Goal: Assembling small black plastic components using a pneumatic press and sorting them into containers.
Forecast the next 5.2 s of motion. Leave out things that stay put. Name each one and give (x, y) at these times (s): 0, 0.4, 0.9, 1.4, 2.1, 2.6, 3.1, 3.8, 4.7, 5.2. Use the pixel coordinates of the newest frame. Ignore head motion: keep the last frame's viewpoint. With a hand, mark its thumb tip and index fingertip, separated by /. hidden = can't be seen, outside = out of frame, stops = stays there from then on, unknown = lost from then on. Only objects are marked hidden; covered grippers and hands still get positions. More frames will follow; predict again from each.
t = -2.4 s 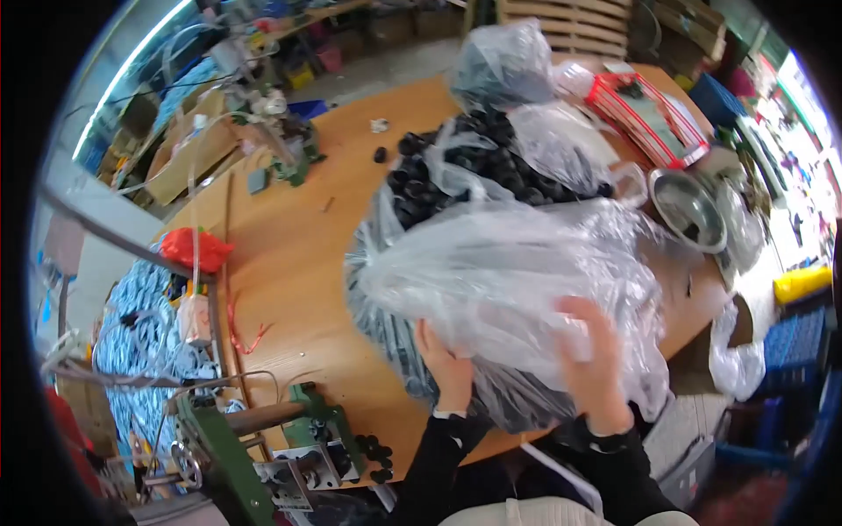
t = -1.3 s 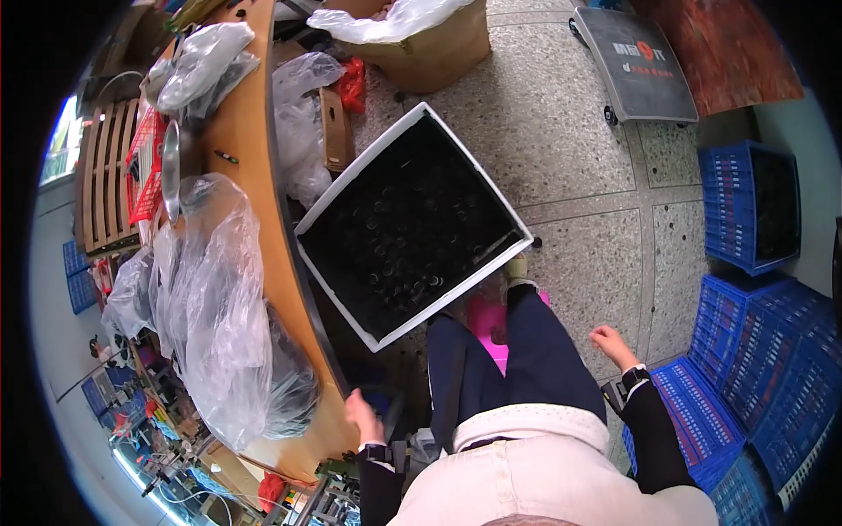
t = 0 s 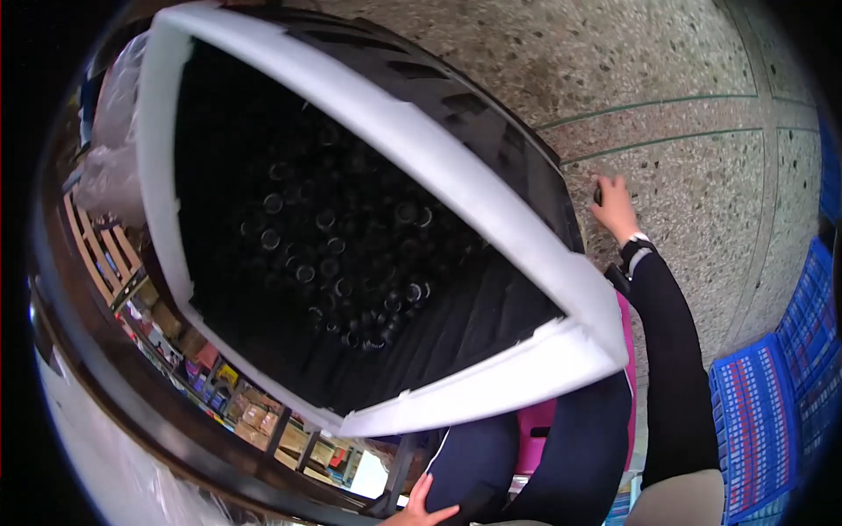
handful of black plastic caps: hidden hidden (273, 5) (273, 5) (273, 5) (273, 5) (247, 143) hidden hidden hidden
left hand: (453, 519)/(446, 489) outside/(467, 481) (366, 360)/(365, 346) (686, 345)/(667, 313) (478, 136)/(456, 153) (519, 85)/(470, 112) (519, 86)/(449, 114) (436, 59)/(408, 97) outside (709, 20)/(705, 27)
right hand: (601, 195)/(599, 179) (494, 418)/(468, 347) (784, 357)/(802, 296) (827, 312)/(827, 300) unknown

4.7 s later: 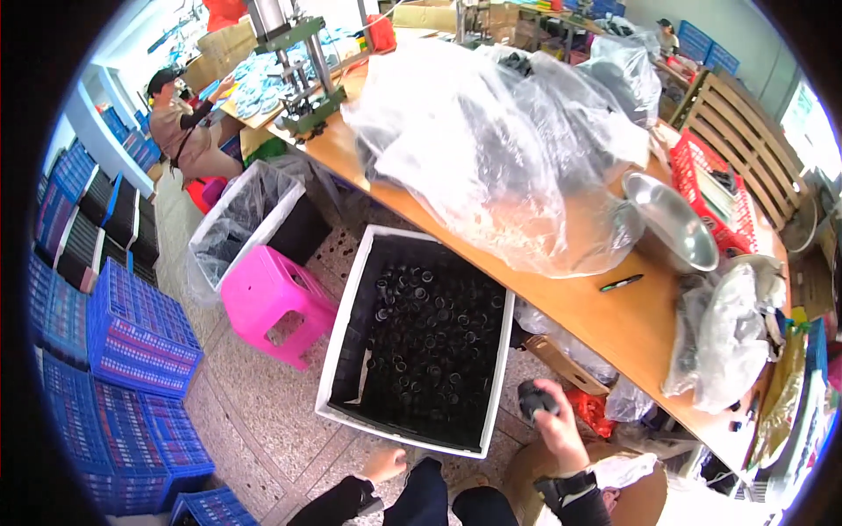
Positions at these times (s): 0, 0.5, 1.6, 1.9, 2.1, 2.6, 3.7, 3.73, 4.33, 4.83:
handful of black plastic caps: (535, 398) (486, 81) hidden hidden hidden hidden hidden hidden hidden hidden
left hand: (404, 468)/(403, 456) (349, 495)/(348, 493) (327, 446)/(329, 449) (345, 383)/(343, 381) (422, 431)/(418, 430) outside outside outside outside outside
right hand: (537, 415)/(540, 382) (513, 124)/(523, 98) (560, 453)/(570, 444) outside outside outside outside outside outside outside

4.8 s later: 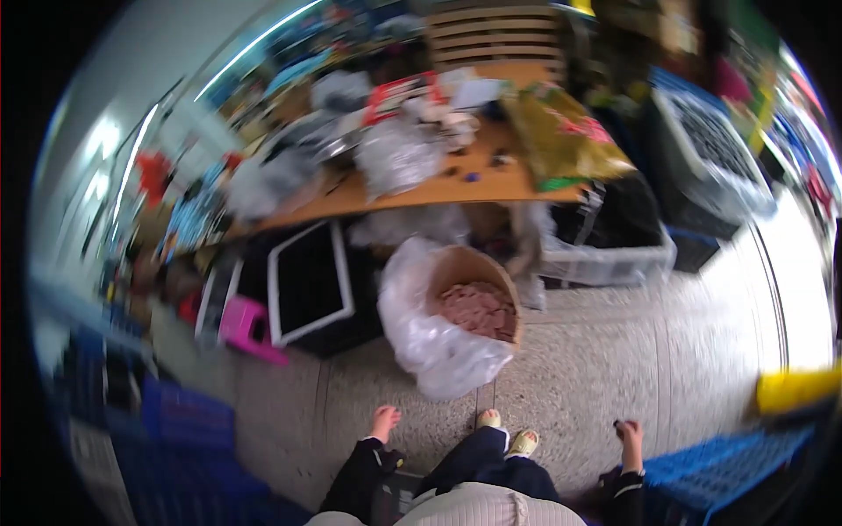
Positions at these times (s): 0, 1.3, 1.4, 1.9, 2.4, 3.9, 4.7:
large empty clear plastic bag: (270, 187) (270, 187) (270, 187) (270, 187) (270, 187) (256, 198) (250, 200)
pink plastic stool: (250, 329) (250, 329) (250, 329) (250, 329) (237, 322) (211, 234) (211, 234)
round black plastic cap: (620, 426) (307, 296) (296, 292) (263, 291) (274, 277) (239, 164) (251, 183)
left hand: (391, 410)/(394, 411) (110, 345)/(103, 342) (112, 335)/(104, 333) (162, 320)/(164, 315) (205, 315)/(209, 312) (241, 208)/(242, 206) (233, 218)/(234, 201)
right hand: (617, 422)/(622, 418) (313, 302)/(320, 298) (301, 298)/(309, 294) (265, 297)/(275, 294) (276, 283)/(284, 276) (243, 171)/(248, 162) (256, 190)/(258, 180)

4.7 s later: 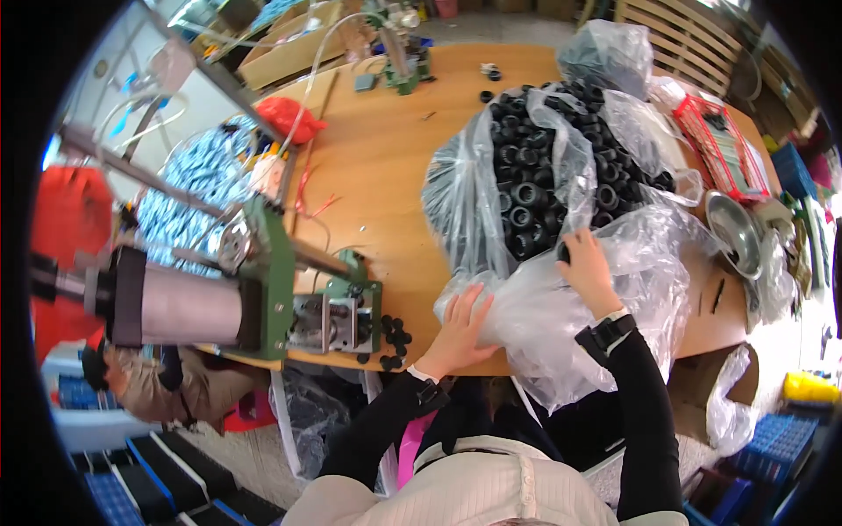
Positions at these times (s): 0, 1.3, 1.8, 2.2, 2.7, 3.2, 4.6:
large empty clear plastic bag: (585, 309) (562, 313) stops
black crate with white rim: (572, 427) (572, 427) (572, 427) (559, 392) (562, 448) (546, 414) (546, 414)
round black plastic cap: (564, 251) (416, 375) (447, 340) stops
left hand: (491, 344)/(489, 298) (376, 441)/(375, 438) (383, 409)/(383, 404) (444, 405)/(445, 403) (449, 333)/(449, 331) (421, 391)/(418, 379) (347, 402)/(348, 402)
right hand: (561, 264)/(565, 236) (419, 379)/(425, 362) (471, 364)/(492, 342) (545, 453)/(549, 453) (525, 457)/(529, 455) (496, 439)/(510, 433) (413, 449)/(413, 448)

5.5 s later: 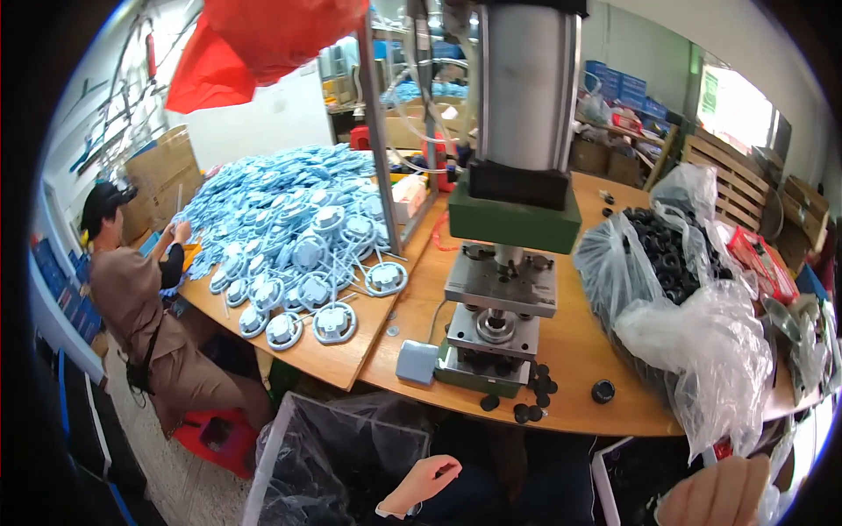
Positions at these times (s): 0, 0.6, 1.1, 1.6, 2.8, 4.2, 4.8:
large empty clear plastic bag: (704, 348) (704, 348) (708, 349) (717, 362) (708, 353) (716, 362) (724, 357)
clear bag full of black caps: (651, 256) (651, 256) (651, 256) (668, 268) (663, 269) (664, 278) (662, 276)
left hand: (459, 469)/(459, 465) (462, 481)/(459, 479) (610, 389)/(620, 380) (641, 318)/(654, 306) (630, 319)/(627, 312) (607, 369)/(605, 355) (661, 318)/(662, 287)

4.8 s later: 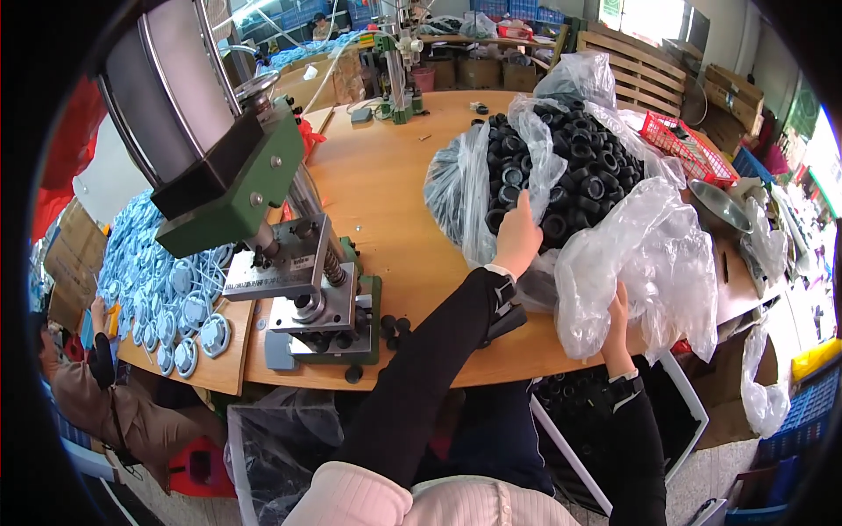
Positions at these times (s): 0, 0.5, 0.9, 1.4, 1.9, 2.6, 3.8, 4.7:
large empty clear plastic bag: (638, 263) (646, 266) (650, 281) (657, 288) (648, 293) (620, 315) stops
clear bag full of black caps: (539, 178) (548, 178) (551, 192) (558, 202) (551, 202) stops
round black plastic cap: (483, 334) (483, 334) (484, 334) (484, 335) (484, 335) (484, 371) (321, 297) (313, 304)
left hand: (542, 228)/(533, 192) (477, 263)/(482, 253) (531, 319)/(548, 286) (503, 330)/(537, 319) (484, 333)/(488, 312) (490, 391)/(478, 354) (295, 366)/(291, 355) (307, 307)/(282, 291)
right hand: (595, 302)/(601, 290) (647, 287)/(647, 271) (600, 333)/(641, 295) (571, 331)/(584, 300) (614, 348)/(632, 301) (486, 398)/(490, 350) (320, 310)/(327, 281) (555, 284)/(557, 269)

